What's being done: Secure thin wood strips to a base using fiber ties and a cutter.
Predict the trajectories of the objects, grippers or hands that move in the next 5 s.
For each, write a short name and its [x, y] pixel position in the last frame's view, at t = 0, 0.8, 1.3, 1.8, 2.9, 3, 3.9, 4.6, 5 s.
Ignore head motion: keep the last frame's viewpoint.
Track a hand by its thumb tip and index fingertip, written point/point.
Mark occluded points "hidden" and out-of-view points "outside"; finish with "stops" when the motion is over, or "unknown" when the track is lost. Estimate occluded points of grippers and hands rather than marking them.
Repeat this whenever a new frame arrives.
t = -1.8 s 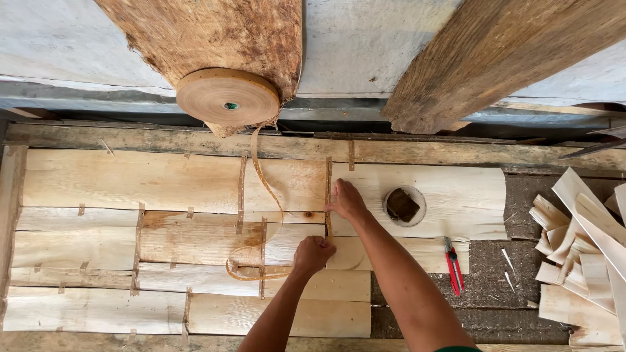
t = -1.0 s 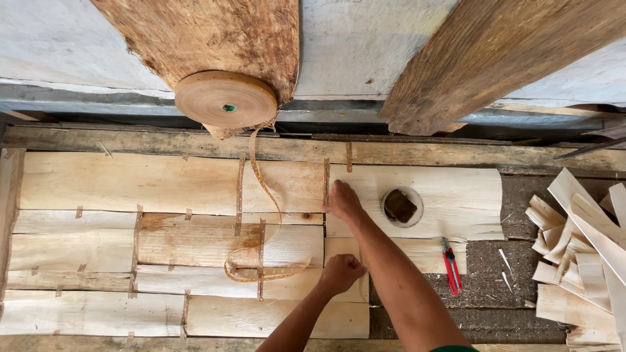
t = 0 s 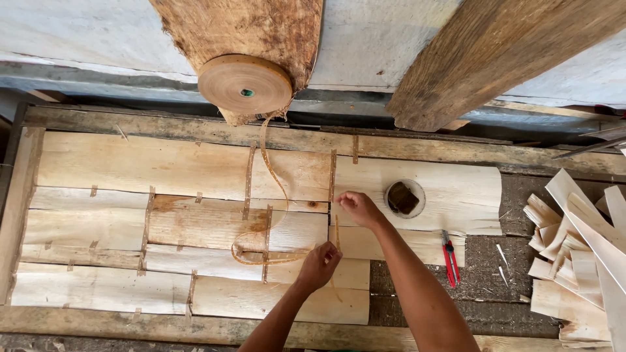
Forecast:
short brown tape strip: [336, 249] [341, 270] [341, 265] [336, 249] [332, 241] [331, 240] [327, 233] stops
left hand: [340, 253]/[334, 256] [344, 276]/[334, 279] [339, 280]/[337, 276] [333, 266]/[329, 261] [329, 256]/[315, 232] [329, 258]/[315, 235] [325, 246]/[314, 234] [324, 245]/[318, 240] [326, 242]/[324, 243]
right hand: [342, 202]/[337, 204] [351, 239]/[353, 241] [353, 239]/[356, 238] [343, 221]/[348, 219] [336, 212]/[340, 210] [335, 213]/[339, 212] [330, 203]/[333, 202] stops

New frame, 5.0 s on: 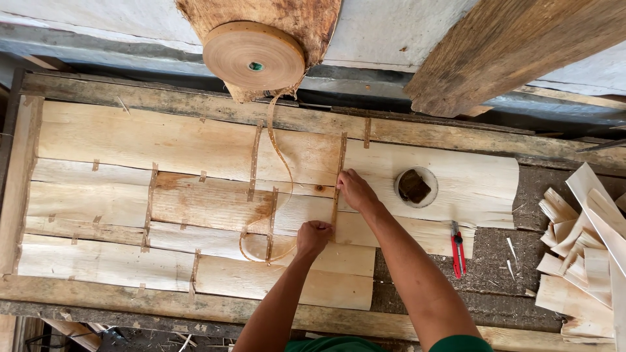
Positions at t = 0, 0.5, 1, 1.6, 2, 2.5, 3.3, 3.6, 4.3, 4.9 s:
left hand: [332, 228]/[330, 229] [333, 228]/[331, 229] [333, 227]/[331, 228] [334, 227]/[331, 229] [334, 226]/[331, 230] [332, 228]/[330, 233] [331, 220]/[324, 224] [327, 214]/[324, 192] stops

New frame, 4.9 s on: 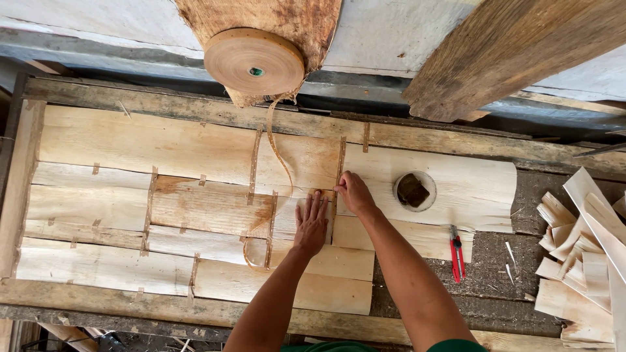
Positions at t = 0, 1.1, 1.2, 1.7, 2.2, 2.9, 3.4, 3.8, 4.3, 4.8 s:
left hand: [325, 221]/[324, 196] [325, 220]/[324, 196] [326, 220]/[324, 196] [326, 220]/[324, 196] [326, 220]/[324, 196] [326, 219]/[324, 196] [326, 221]/[324, 196] [324, 218]/[324, 199] [336, 227]/[329, 233] [333, 229]/[329, 233]
right hand: [335, 187]/[344, 184] [332, 191]/[343, 184] [331, 192]/[343, 185] [333, 194]/[343, 186] [332, 203]/[343, 190] [332, 202]/[341, 189] [332, 205]/[341, 190] stops

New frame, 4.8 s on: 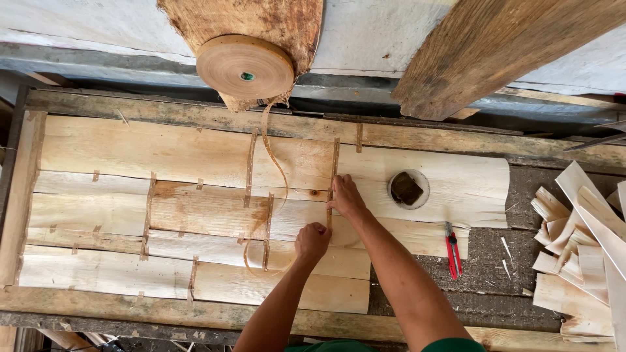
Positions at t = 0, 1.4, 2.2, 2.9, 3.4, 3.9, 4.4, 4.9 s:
right hand: [326, 209]/[334, 189] [326, 209]/[335, 190] [325, 218]/[333, 195] [325, 221]/[330, 192] [326, 222]/[330, 192] [326, 222]/[329, 191] [326, 222]/[329, 189] [326, 215]/[331, 193]

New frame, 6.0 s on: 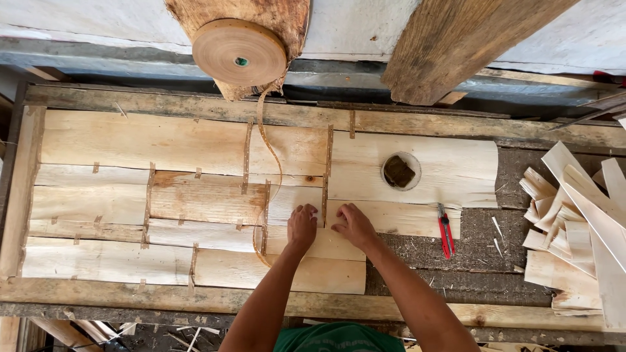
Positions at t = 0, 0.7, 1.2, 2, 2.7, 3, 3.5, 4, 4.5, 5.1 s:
red utility knife: [445, 232] [445, 232] [445, 232] [445, 232] [444, 223] [395, 230] [365, 230] [362, 224] [362, 221] [356, 228]
left hand: [314, 218]/[314, 212] [318, 222]/[316, 213] [322, 228]/[321, 225] [329, 224]/[321, 212] [312, 216]/[312, 209] [327, 220]/[320, 216] [332, 226]/[324, 217] [325, 211]/[320, 213] stops
right hand: [332, 228]/[340, 216] [331, 228]/[339, 218] [333, 227]/[338, 218] [383, 221]/[384, 215] [437, 230]/[453, 218] [389, 236]/[394, 224] [359, 235]/[364, 226] [355, 230]/[363, 220] [354, 226]/[363, 219] [357, 233]/[354, 222]

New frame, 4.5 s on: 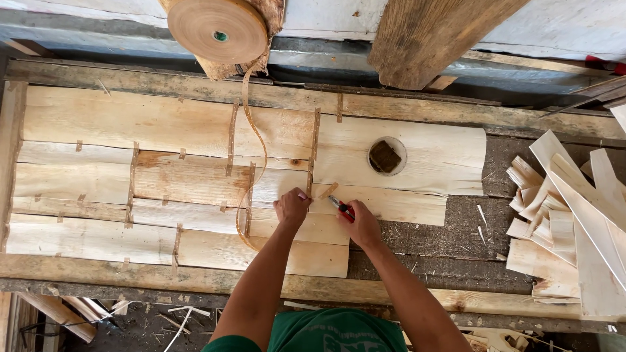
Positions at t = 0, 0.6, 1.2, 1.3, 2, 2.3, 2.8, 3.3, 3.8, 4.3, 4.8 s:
red utility knife: [345, 210] [339, 217] [345, 206] [339, 212] [338, 216] [336, 217] [334, 217] [335, 219] [325, 219] [294, 227] [292, 231]
left hand: [311, 199]/[306, 201] [312, 202]/[304, 201] [312, 204]/[304, 200] [312, 205]/[304, 201] [300, 208]/[300, 202] [302, 206]/[299, 188] [305, 217]/[300, 189] [301, 223]/[294, 194] [287, 231]/[271, 211] [274, 230]/[264, 209] [273, 231]/[263, 209]
right hand: [337, 216]/[347, 208] [340, 223]/[337, 211] [350, 210]/[341, 200] [344, 216]/[336, 205] [342, 221]/[337, 208] [340, 221]/[334, 209] [338, 221]/[332, 209] [339, 222]/[333, 211] [331, 224]/[326, 211] [305, 231]/[294, 219] [306, 238]/[295, 222]

